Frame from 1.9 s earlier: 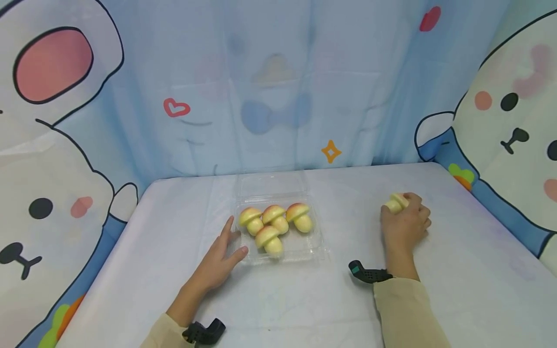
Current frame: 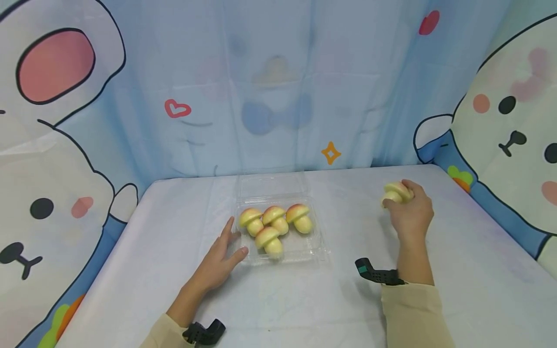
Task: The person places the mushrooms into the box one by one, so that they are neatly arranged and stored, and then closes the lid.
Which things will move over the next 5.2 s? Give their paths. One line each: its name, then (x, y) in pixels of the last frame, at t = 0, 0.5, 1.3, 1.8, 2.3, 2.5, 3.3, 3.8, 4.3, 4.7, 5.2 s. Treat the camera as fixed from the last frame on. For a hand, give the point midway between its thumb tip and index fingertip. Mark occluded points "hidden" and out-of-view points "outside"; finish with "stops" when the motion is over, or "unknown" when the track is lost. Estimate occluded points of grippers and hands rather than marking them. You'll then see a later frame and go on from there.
yellow toy mushroom with reddish cap: (396, 194) (394, 190) (387, 186) (378, 186) (371, 186) (368, 187) (356, 190) (347, 193) (337, 197) (334, 200) (330, 203)
right hand: (409, 188) (408, 183) (400, 180) (390, 181) (382, 183) (378, 184) (366, 186) (357, 191) (348, 195) (344, 198) (342, 201)

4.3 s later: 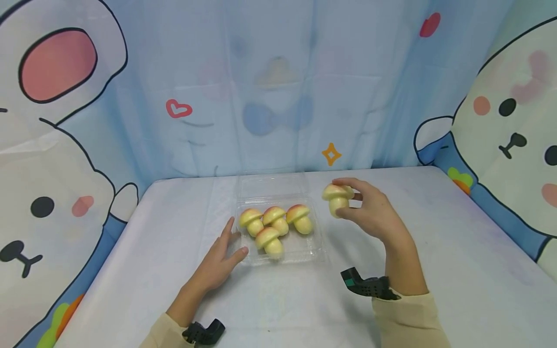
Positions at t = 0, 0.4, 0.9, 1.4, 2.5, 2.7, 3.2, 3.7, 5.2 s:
yellow toy mushroom with reddish cap: (338, 198) (334, 201) (331, 203) (327, 208) (306, 221) (301, 226) (297, 233) (294, 235) (296, 241)
right hand: (348, 196) (344, 199) (342, 201) (338, 206) (319, 219) (314, 223) (310, 231) (309, 234) (315, 204)

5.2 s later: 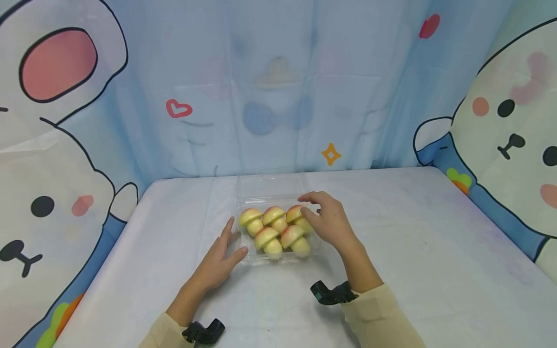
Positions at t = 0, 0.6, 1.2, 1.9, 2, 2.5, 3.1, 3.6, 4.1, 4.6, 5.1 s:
right hand: (315, 204) (327, 197) (326, 201) (331, 199) (331, 199) (330, 199) (331, 198) (330, 199) (335, 195) (331, 200) (333, 215)

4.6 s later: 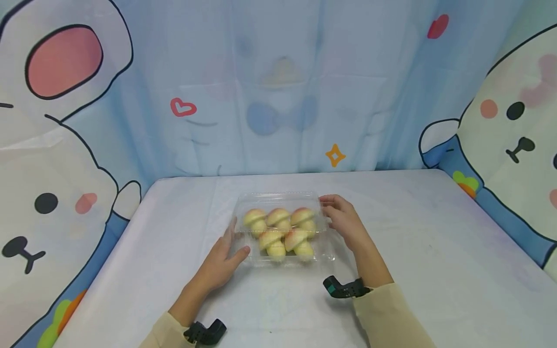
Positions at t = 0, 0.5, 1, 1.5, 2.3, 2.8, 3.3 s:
right hand: (335, 201) (337, 217) (335, 224) (339, 225) (343, 226) (342, 227) (339, 222)

